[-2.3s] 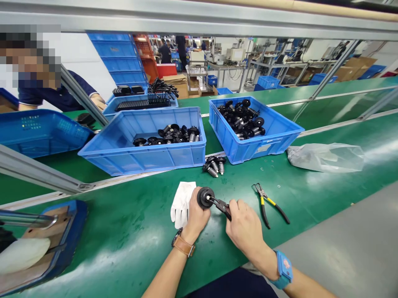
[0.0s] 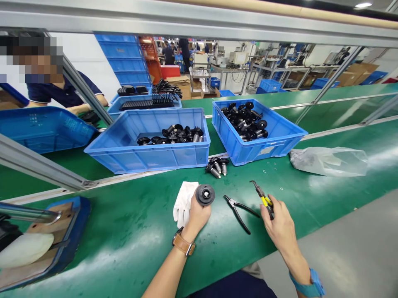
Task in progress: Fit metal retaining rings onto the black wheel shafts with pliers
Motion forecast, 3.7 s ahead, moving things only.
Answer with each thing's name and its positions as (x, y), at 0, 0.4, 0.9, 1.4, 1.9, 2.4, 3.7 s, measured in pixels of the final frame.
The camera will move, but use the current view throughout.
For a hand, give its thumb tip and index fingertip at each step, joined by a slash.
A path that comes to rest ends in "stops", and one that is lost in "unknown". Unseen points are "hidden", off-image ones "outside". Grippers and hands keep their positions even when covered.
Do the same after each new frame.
yellow-and-black pliers: (266, 201) (233, 216) (233, 216) (231, 218) (234, 214) (232, 215) (231, 218)
left hand: (208, 197)/(207, 187) (209, 202)/(211, 195) stops
right hand: (261, 206)/(266, 195) (230, 220)/(231, 210) (230, 219)/(231, 209) (229, 221)/(230, 218) (230, 215)/(232, 211) (228, 216)/(232, 213) (233, 219)/(230, 213)

